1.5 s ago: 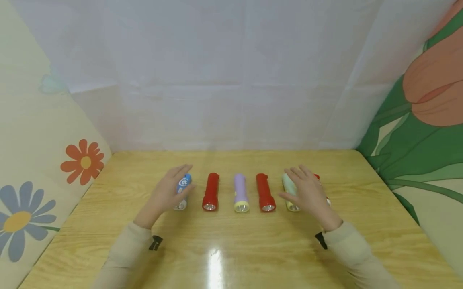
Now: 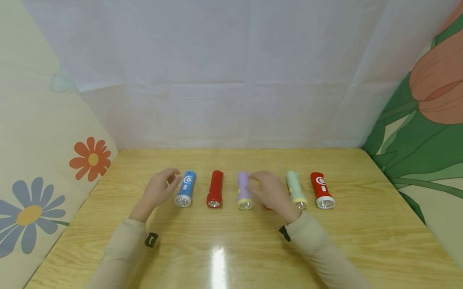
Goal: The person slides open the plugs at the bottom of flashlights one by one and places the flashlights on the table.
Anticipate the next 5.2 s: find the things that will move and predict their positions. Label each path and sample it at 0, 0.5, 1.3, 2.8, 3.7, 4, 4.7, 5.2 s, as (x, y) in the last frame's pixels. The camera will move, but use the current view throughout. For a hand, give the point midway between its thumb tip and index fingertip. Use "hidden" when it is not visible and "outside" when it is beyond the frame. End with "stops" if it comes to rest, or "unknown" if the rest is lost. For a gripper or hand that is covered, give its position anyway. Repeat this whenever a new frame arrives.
blue flashlight with white rim: (187, 188) (187, 188) (187, 188) (185, 185) (183, 184) (184, 184) (180, 182) (180, 180)
right hand: (250, 182) (232, 187) (204, 193) (183, 198) (181, 199) (181, 201) (182, 200) (183, 195)

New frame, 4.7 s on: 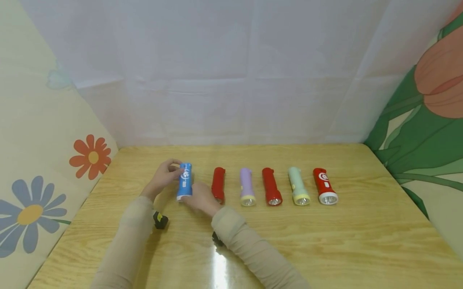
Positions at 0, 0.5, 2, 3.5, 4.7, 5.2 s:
left hand: (183, 167) (180, 165) (183, 165) (177, 178) stops

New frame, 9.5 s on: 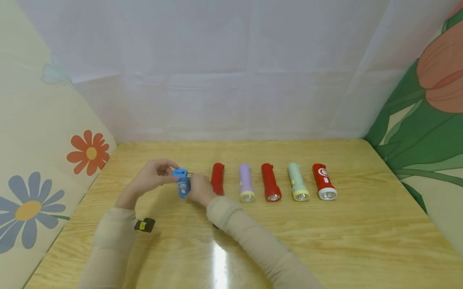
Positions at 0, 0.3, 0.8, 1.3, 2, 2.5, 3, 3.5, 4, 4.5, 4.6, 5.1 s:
left hand: (179, 175) (178, 175) (178, 175) (179, 170) (180, 165) (181, 161) (181, 159) (181, 158) (183, 159) (183, 161) stops

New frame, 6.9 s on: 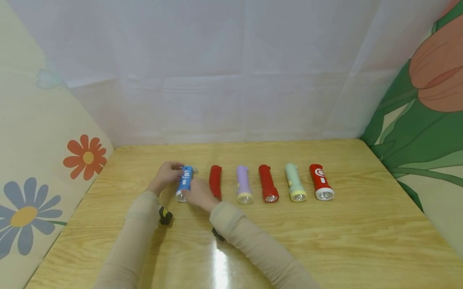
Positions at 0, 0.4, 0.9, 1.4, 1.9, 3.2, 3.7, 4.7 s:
left hand: (184, 169) (182, 169) (177, 171) (179, 175) (183, 176) (203, 168) (208, 164) (215, 165)
right hand: (184, 192) (186, 195) (188, 193) (198, 194) (207, 192) (220, 197) (217, 196) (212, 193)

